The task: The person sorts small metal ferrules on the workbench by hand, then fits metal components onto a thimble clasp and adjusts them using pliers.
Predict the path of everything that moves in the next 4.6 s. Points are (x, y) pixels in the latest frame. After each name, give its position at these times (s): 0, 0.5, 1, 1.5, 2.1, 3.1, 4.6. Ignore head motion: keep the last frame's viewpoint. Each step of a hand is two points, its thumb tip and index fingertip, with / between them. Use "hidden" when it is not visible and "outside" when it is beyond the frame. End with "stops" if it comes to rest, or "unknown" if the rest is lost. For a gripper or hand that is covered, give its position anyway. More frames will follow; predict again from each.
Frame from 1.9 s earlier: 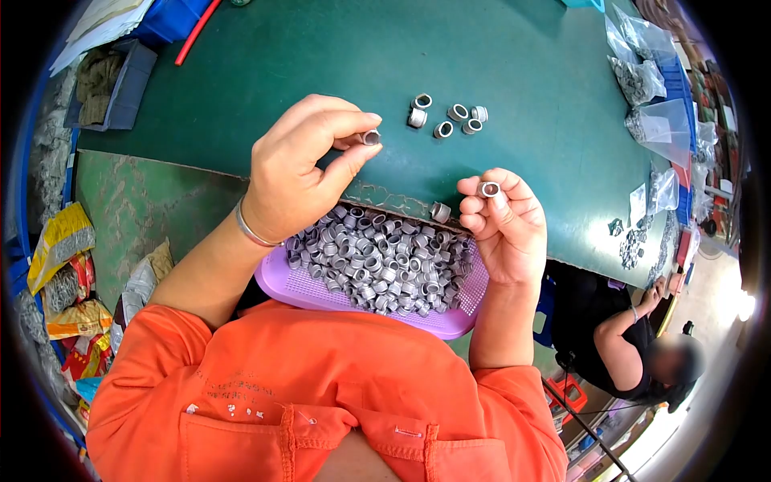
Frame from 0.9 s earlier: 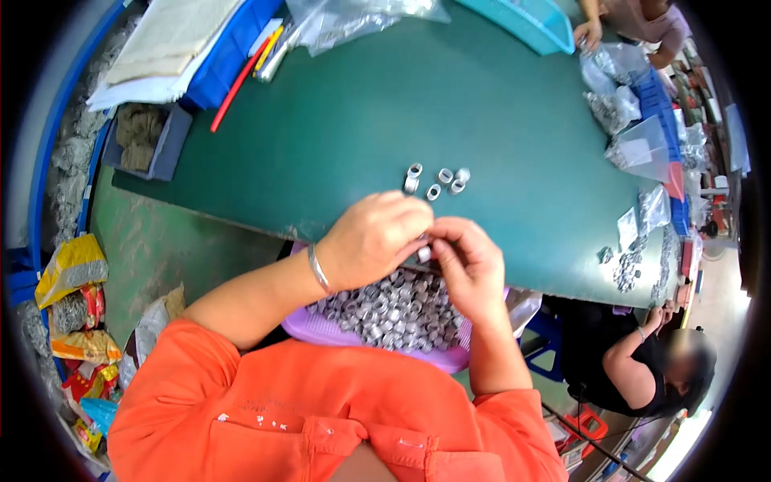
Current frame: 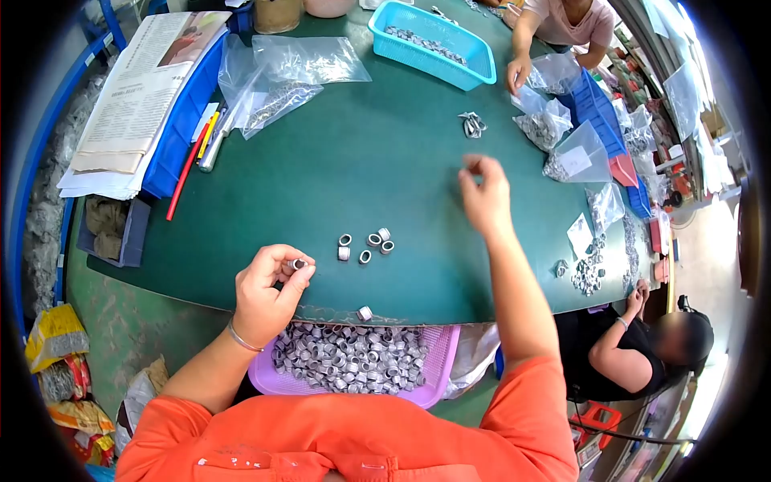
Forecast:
small metal ferrule: (298, 264) (299, 258) (388, 163) hidden hidden hidden hidden
metal thimble clasp: (473, 125) (466, 125) (477, 141) (497, 151) (441, 168) (412, 174) (308, 298)
left hand: (306, 268)/(298, 257) (303, 264)/(300, 250) (382, 150)/(383, 145) (436, 43)/(430, 51) (382, 186)/(379, 174) (354, 189)/(356, 184) (329, 296)/(338, 280)
right hand: (463, 174)/(467, 160) (473, 124)/(478, 112) (468, 147)/(468, 138) (477, 151)/(474, 144) (419, 180)/(416, 164) (403, 192)/(400, 180) (361, 290)/(366, 296)

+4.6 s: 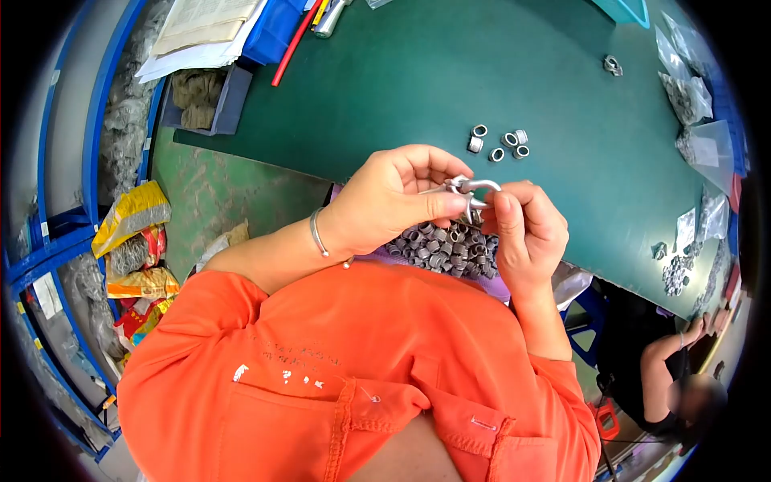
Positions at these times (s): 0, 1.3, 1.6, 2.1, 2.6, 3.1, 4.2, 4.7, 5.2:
metal thimble clasp: (470, 195) (477, 195) (477, 196) (472, 195) (471, 158) (471, 168) (396, 49) (387, 46) (376, 44)
left hand: (458, 190)/(469, 174) (452, 187)/(457, 183) (449, 190)/(454, 185) (458, 185)/(460, 183) (445, 152)/(441, 159) (450, 155)/(450, 166) (377, 28)/(390, 34) (368, 24)/(383, 33) (361, 22)/(377, 35)
right hand: (493, 192)/(494, 200) (486, 196)/(485, 181) (483, 196)/(487, 187) (478, 202)/(481, 184) (463, 192)/(492, 139) (468, 184)/(483, 171) unknown

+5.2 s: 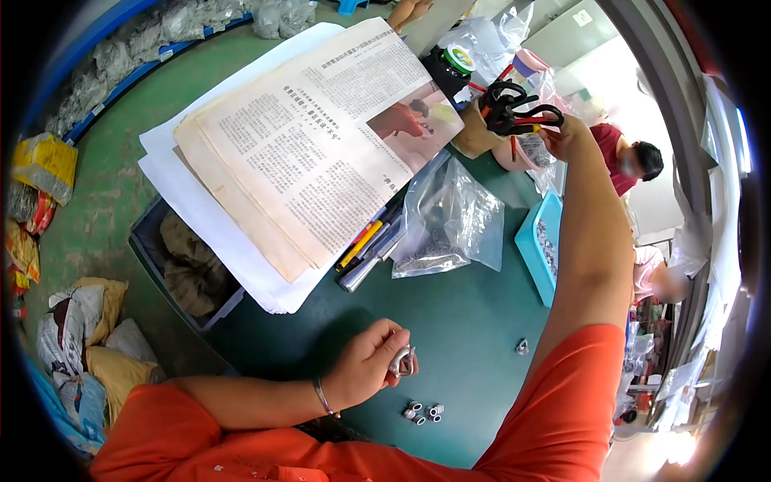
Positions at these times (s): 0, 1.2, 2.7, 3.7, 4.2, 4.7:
metal thimble clasp: (404, 360) (407, 368) (404, 362) (405, 359) (413, 350) (399, 382)
black-handled needle-nose pliers: hidden (521, 122) (534, 111) (534, 104) (573, 284) (475, 411)
black-handled scissors: (513, 110) (513, 110) (506, 90) (516, 99) hidden hidden
left hand: (402, 332)/(404, 346) (406, 339)/(407, 354) (404, 334)/(406, 349) (403, 331)/(403, 346) (406, 333)/(418, 334) (399, 379)/(401, 375)
right hand: (546, 110)/(545, 117) (538, 115)/(535, 117) (564, 84)/(561, 102) (546, 87)/(547, 85) (609, 304)/(599, 294) (493, 429)/(502, 421)

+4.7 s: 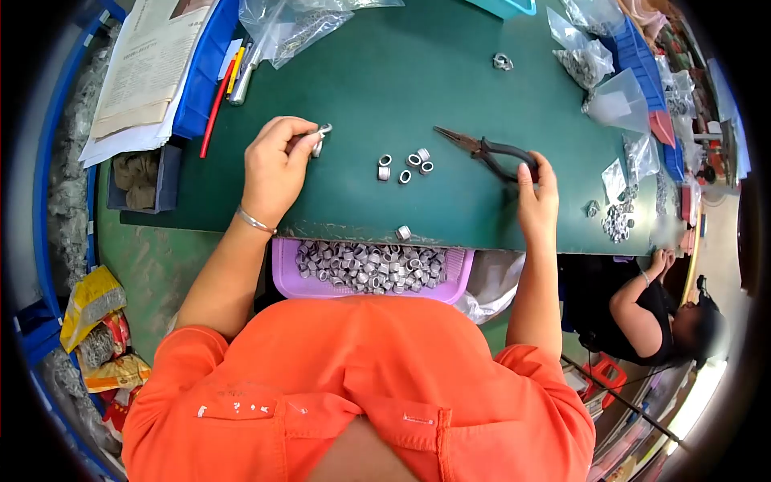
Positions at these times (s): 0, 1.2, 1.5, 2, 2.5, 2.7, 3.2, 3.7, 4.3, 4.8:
metal thimble clasp: (319, 139) (330, 170) (321, 168) (327, 172) (310, 198) (312, 204) (309, 209) (300, 120) (297, 135) (308, 131)
black-handled needle-nose pliers: (488, 151) (374, 216) (373, 198) (371, 196) (368, 217) (371, 209) (374, 212) (351, 157) (332, 177) (336, 179)
left hand: (316, 135)/(313, 130) (312, 175)/(311, 166) (324, 184)/(320, 178) (326, 197)/(317, 177) (333, 230)/(325, 177) (338, 238)/(331, 198) (328, 231)/(326, 202) (354, 212)/(350, 175) (333, 191)/(359, 214) (341, 198)/(358, 229)
right hand: (524, 165)/(532, 151) (402, 248)/(378, 197) (403, 232)/(381, 179) (394, 227)/(371, 175) (384, 240)/(363, 188) (386, 225)/(363, 176) (399, 225)/(370, 182) (366, 195)/(358, 145) (344, 221)/(349, 189) (350, 202)/(352, 196)

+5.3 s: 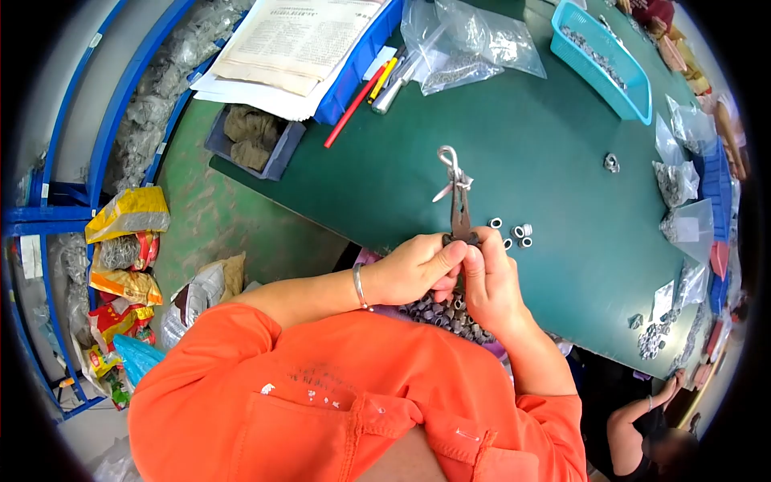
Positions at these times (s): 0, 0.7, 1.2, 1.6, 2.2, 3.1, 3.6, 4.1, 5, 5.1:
metal thimble clasp: (453, 172) (440, 172) (429, 140) (437, 114) (445, 123) (451, 131) stops
black-handled needle-nose pliers: (461, 224) (480, 243) (497, 237) (524, 45) outside outside outside stops
left hand: (463, 241)/(452, 274) (424, 180)/(438, 153) (425, 118)/(435, 112) (428, 104)/(438, 97) (440, 107)/(454, 110) (445, 117)/(461, 120) stops
right hand: (465, 247)/(461, 244) (498, 228)/(471, 243) (496, 219)/(477, 250) (530, 53)/(528, 40) outside outside outside outside outside outside

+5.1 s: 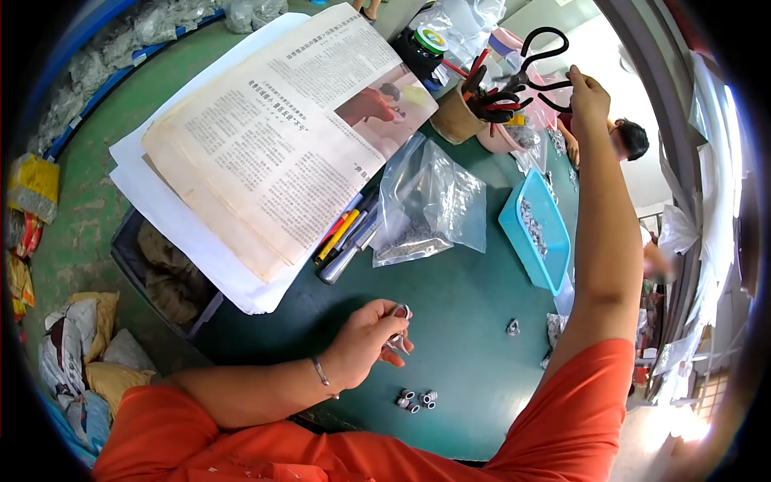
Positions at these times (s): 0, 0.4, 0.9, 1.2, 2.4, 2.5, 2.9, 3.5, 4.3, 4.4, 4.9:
metal thimble clasp: (399, 328) (398, 327) (377, 317) (371, 308) (374, 302) (374, 303) (374, 305) (375, 313) (376, 318) (377, 319) hidden
black-handled scissors: (530, 77) (513, 82) (575, 85) (537, 295) (455, 344) (477, 324) (466, 159) (451, 164) stops
left hand: (401, 317)/(408, 317) (402, 317)/(409, 318) (408, 327)/(392, 322) (397, 312)/(396, 303) (396, 309)/(397, 302) (395, 310)/(397, 304) (396, 311)/(397, 306) (395, 319)/(398, 317) (398, 323)/(401, 322) (398, 324)/(401, 322) unknown
right hand: (569, 67)/(564, 77) (570, 68)/(559, 75) (647, 116)/(634, 113) (619, 249)/(613, 256) (469, 357)/(471, 340) (482, 338)/(485, 325) (482, 175)/(474, 162) (508, 93)/(517, 95) (513, 71)/(515, 87) (505, 61)/(502, 81) (502, 112)/(499, 116)

